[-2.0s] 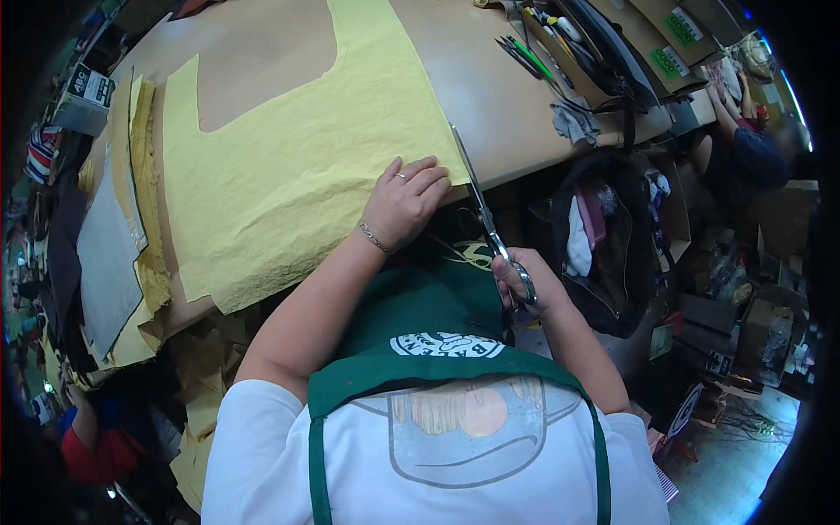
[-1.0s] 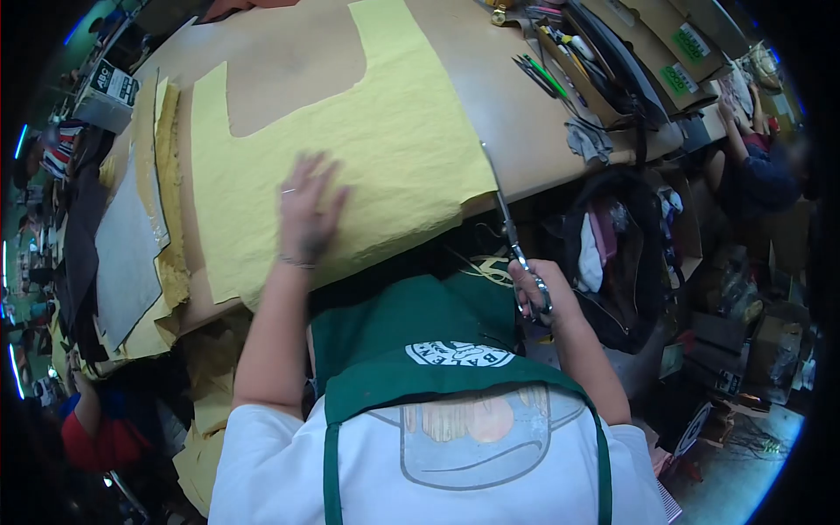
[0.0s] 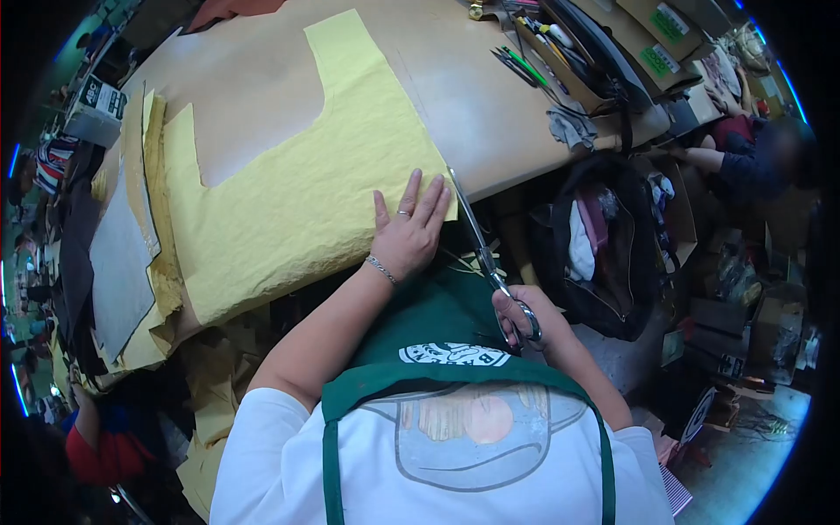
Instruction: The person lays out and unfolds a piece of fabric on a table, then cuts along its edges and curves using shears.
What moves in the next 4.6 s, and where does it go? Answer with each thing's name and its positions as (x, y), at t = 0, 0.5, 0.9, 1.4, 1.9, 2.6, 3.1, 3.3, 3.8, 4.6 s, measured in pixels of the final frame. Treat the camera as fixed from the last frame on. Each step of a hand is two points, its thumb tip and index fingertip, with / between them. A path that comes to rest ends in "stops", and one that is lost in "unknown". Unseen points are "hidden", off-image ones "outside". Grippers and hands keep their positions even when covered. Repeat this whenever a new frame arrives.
yellow U-shaped fabric piece: (304, 203) (313, 204) (317, 204) (319, 206) (322, 207) (322, 208) (324, 213) (324, 214) (327, 214) (330, 220)
large metal shears: (486, 260) (490, 251) (487, 243) (486, 245) (489, 249) (491, 253) (484, 235) (485, 239) (487, 244) (482, 229)
left hand: (431, 227)/(445, 191) (440, 229)/(452, 207) (441, 235)/(453, 212) unknown
right hand: (493, 295)/(504, 321) (507, 288)/(505, 308) (503, 279)/(502, 299) (502, 282)/(501, 300) (502, 286)/(506, 306) (495, 291)/(506, 310) (495, 273)/(497, 293) (494, 277)/(499, 297) (489, 281)/(502, 301) (483, 264)/(493, 289)

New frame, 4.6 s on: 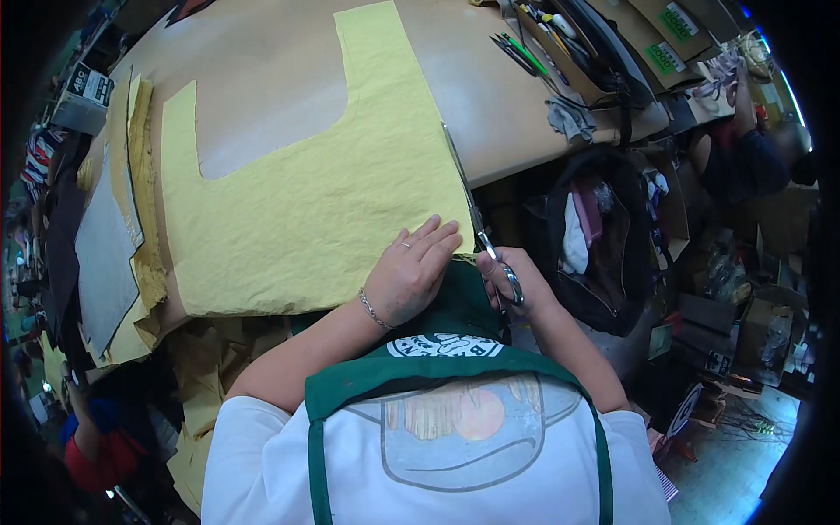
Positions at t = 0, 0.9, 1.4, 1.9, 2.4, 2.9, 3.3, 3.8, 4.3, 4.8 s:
yellow U-shaped fabric piece: (318, 207) (320, 212) (319, 215) (320, 218) (321, 221) (322, 221) (323, 226) (322, 227) stops
large metal shears: (476, 219) (475, 210) (473, 207) (475, 212) (468, 184) (471, 193) (465, 170) (468, 173) (471, 179) (467, 152)
left hand: (440, 259)/(456, 237) (440, 269)/(458, 247) (437, 279)/(457, 258) unknown
right hand: (477, 257)/(486, 281) (475, 240)/(481, 269) (471, 239)/(480, 268) (470, 240)/(480, 273) (469, 207)/(479, 248) (463, 219)/(479, 254) (468, 190)/(478, 235) (467, 193)/(478, 235) (463, 198)/(478, 236) (468, 166)/(470, 211)

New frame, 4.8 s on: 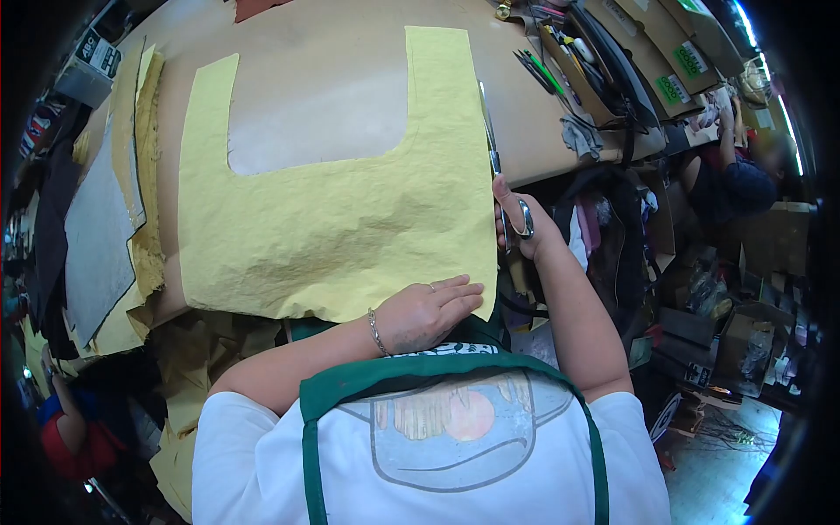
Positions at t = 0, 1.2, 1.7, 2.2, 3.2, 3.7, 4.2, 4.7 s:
large metal shears: (495, 160) (496, 150) (495, 150) (496, 151) (496, 138) (494, 126) (493, 109) (493, 111)
left hand: (456, 313)/(478, 299) (453, 324)/(476, 309) (450, 326)/(473, 308) (453, 323)/(475, 309) (445, 337)/(470, 319) stops
right hand: (497, 174)/(490, 216) (496, 159)/(484, 203) (490, 162)/(491, 204) (490, 160)/(493, 201) (486, 146)/(485, 177) (485, 133)/(493, 175) (490, 114)/(497, 159) (485, 116)/(497, 158)

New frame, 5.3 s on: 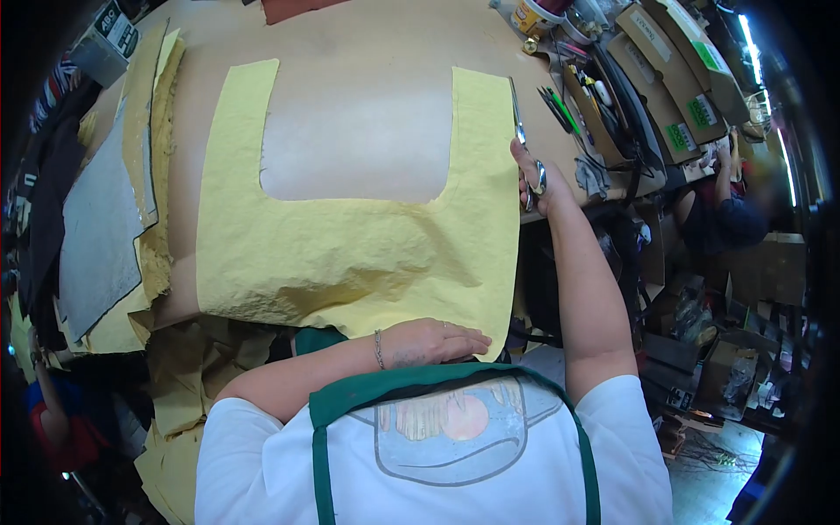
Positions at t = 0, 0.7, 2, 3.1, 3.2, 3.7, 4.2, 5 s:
yellow U-shaped fabric piece: (365, 255) (365, 254) (348, 135) (335, 134) (324, 130) (286, 138) (289, 147) (297, 143)
large metal shears: (520, 133) (530, 122) (505, 107) (518, 133) (520, 150) (557, 252) (474, 208) (523, 318)
long thin yellow fabric offcut: hidden (431, 225) (431, 225) (431, 225) (431, 225) (431, 225) (450, 225) (496, 300)
left hand: (461, 363)/(483, 349) (456, 354)/(481, 335) (241, 14)/(224, 8) (234, 157)/(232, 156) (205, 155)/(205, 153) (380, 227)/(376, 175) (415, 258)/(417, 196) (424, 257)/(428, 198)
right hand: (513, 137)/(519, 174) (523, 130)/(525, 162) (510, 142)/(530, 139) (509, 168)/(534, 167) (511, 187)/(538, 181) (530, 287)/(546, 279) (477, 236)/(492, 235) (521, 335)/(534, 332)

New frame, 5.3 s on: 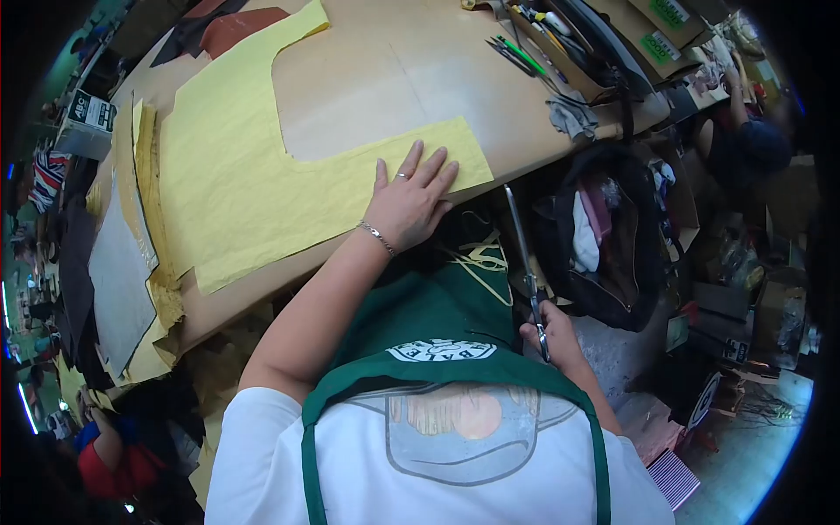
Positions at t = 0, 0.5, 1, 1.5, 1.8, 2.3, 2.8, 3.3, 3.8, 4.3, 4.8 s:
yellow U-shaped fabric piece: (239, 171) (240, 168) (239, 170) (239, 172) (240, 172) (240, 171) (238, 173) (238, 176) (236, 176) (231, 169) (261, 104)
large metal shears: (532, 282) (511, 262) (500, 232) (500, 231) (500, 236) (503, 231) (496, 211) (497, 215) (489, 194) (534, 135) (453, 179)
short yellow fabric offcut: hidden hidden hidden hidden hidden hidden hidden hidden hidden (479, 148) (490, 161)
left hand: (443, 206)/(451, 167) (440, 197)/(450, 180) (435, 198)/(450, 179) (436, 199)/(450, 180) (435, 198)/(449, 180) (435, 199)/(449, 181) (436, 200)/(449, 182) (434, 199)/(448, 183) (434, 200)/(448, 182) (319, 150)/(293, 134) (302, 130)/(286, 103)
right hand: (514, 332)/(535, 324) (509, 306)/(515, 312) (499, 271)/(504, 288) (498, 272)/(504, 287) (497, 278)/(506, 292) (496, 268)/(508, 286) (492, 246)/(504, 271) (489, 250)/(506, 273) (480, 222)/(501, 252) (509, 180)/(532, 188) (475, 212)/(487, 188)

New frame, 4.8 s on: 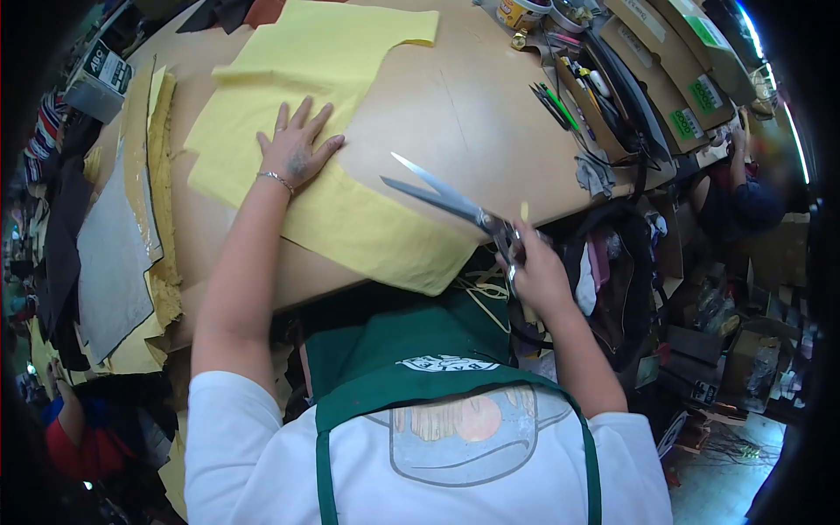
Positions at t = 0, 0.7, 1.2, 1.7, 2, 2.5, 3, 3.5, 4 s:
large metal shears: (488, 222) (471, 289) (477, 308) (474, 307) (470, 306) (464, 308) (473, 308) (469, 288) (487, 319)
left hand: (342, 141)/(328, 108) (303, 127)/(301, 104) (293, 236)/(273, 212) (291, 236)/(273, 213) (290, 236)/(272, 213) (291, 235)/(272, 212) (290, 235)/(272, 212) (288, 234)/(266, 208) (367, 285)/(357, 242)
right hand: (504, 256)/(518, 236) (467, 342)/(485, 333) (470, 359)/(485, 350) (466, 356)/(480, 350) (464, 358)/(477, 350) (461, 356)/(474, 352) (478, 363)/(494, 352) (485, 345)/(496, 326) (496, 373)/(508, 360)

